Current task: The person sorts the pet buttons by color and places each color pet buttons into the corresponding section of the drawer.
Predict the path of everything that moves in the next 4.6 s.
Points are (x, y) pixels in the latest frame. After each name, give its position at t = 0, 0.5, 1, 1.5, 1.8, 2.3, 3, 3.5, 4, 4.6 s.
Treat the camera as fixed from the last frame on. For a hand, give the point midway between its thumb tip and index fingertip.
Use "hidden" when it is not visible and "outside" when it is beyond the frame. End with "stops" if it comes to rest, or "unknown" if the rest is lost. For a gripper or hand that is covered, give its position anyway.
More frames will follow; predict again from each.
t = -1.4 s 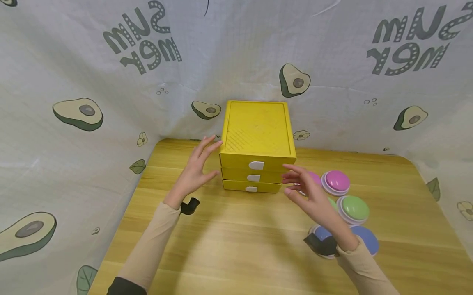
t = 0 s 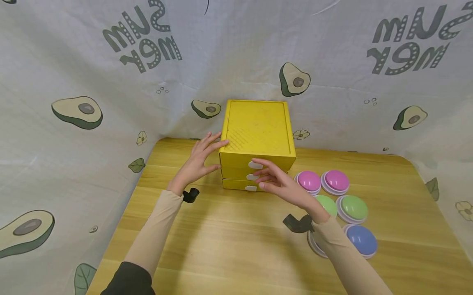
yellow drawer with white handle: (256, 164) (256, 163) (257, 164) (256, 168) (257, 171) (257, 177) (257, 181) stops
right hand: (265, 173) (264, 172) (263, 173) (264, 182) (265, 190) (266, 203) (265, 215) stops

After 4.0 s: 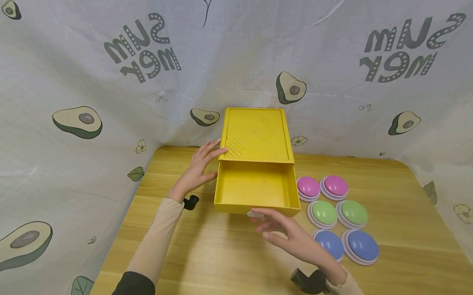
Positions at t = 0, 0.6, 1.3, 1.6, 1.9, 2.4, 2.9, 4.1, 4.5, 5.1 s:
right hand: (265, 224) (266, 224) (295, 226) (315, 225) (332, 229) (344, 236) (347, 244) (340, 246) (340, 245) (347, 241)

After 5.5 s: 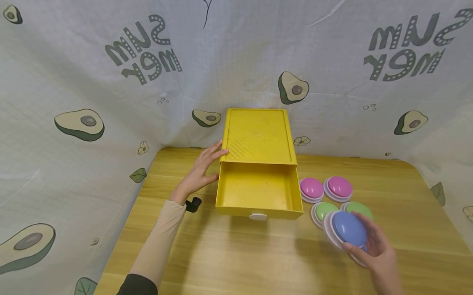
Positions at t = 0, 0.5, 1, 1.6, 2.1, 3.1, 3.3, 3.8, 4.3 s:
blue pet button: (346, 230) (346, 214) (327, 203) (304, 199) (287, 188) (245, 182) (243, 181) (239, 184) (237, 188)
right hand: (362, 231) (363, 216) (344, 203) (321, 199) (302, 187) (254, 179) (250, 178) (245, 182) (244, 185)

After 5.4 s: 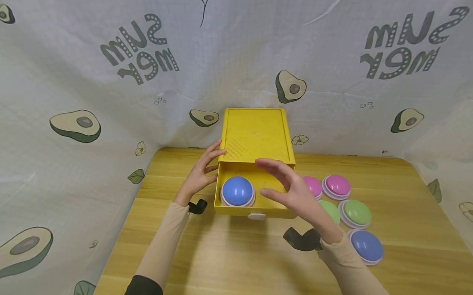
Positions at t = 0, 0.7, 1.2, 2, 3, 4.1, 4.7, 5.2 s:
right hand: (268, 178) (310, 183) (336, 189) (374, 210) (392, 232) (380, 240) (378, 241) (376, 242)

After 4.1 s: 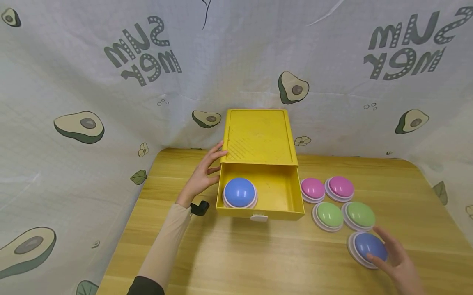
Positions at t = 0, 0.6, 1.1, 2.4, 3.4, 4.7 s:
blue pet button: (369, 248) (369, 248) (369, 248) (371, 231) (351, 204) (296, 184)
right hand: (385, 243) (382, 244) (380, 245) (388, 229) (365, 201) (306, 182)

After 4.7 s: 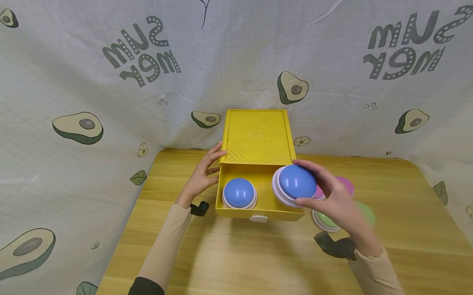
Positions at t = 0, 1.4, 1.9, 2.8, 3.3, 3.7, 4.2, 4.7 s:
blue pet button: (295, 184) (279, 191) (276, 196) stops
right hand: (305, 182) (286, 189) (287, 187) (297, 189) (290, 213) (284, 229) (276, 236) (271, 234)

